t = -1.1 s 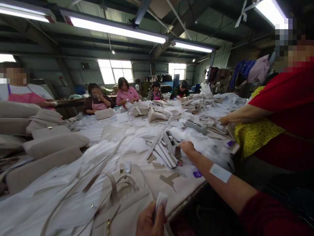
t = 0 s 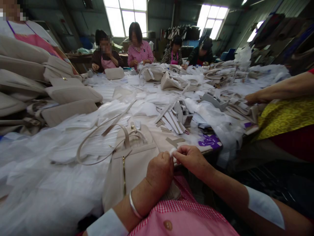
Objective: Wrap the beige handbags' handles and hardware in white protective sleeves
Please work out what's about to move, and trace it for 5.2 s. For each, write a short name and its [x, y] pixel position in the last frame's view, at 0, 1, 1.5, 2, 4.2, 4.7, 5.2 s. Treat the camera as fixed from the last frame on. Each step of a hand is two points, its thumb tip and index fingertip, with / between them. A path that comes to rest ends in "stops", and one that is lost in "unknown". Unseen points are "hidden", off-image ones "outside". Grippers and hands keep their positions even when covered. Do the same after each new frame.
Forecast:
white protective foam sleeve: [173, 153] [166, 156] [168, 156] [171, 155] hidden hidden [169, 144]
left hand: [170, 158]/[170, 160] [169, 151]/[172, 157] unknown
right hand: [173, 153]/[177, 159] [168, 151]/[171, 150] unknown

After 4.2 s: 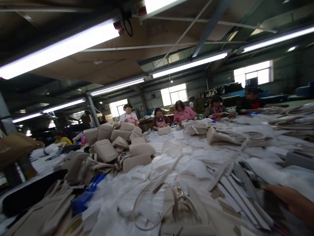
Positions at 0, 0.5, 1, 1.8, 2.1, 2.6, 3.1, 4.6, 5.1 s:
white protective foam sleeve: hidden hidden [243, 235] outside outside [242, 228] [232, 232] outside outside

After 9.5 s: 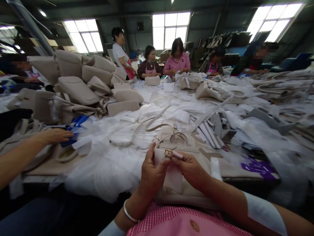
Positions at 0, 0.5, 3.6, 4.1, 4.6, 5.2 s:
beige handbag with gold zipper: [186, 180] [189, 181] hidden hidden [197, 172] [193, 175]
white protective foam sleeve: [169, 167] [167, 160] hidden hidden [178, 155] [184, 158]
left hand: [167, 158]/[156, 144] [171, 162]/[163, 163] unknown

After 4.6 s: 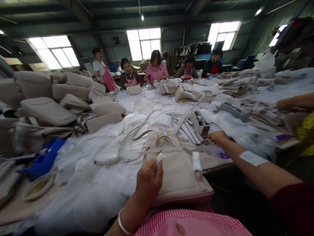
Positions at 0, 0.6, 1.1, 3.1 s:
white protective foam sleeve: [159, 161] [165, 163] [166, 162] [162, 171]
left hand: [160, 164]/[162, 166] [163, 168]/[163, 164] [162, 166]/[163, 162] [156, 171]/[166, 184]

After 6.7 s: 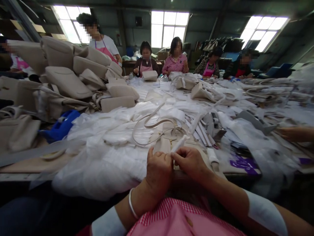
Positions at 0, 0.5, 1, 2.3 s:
beige handbag with gold zipper: [186, 169] [185, 169] [188, 166] [188, 157]
white protective foam sleeve: [179, 145] [175, 144] [174, 143] [164, 149]
left hand: [170, 158]/[171, 163] [169, 158]/[170, 160] [168, 155]/[172, 154] [163, 129]/[162, 120]
right hand: [172, 154]/[175, 162] [171, 155]/[173, 160] [172, 154]/[174, 156] [183, 153]/[184, 160]

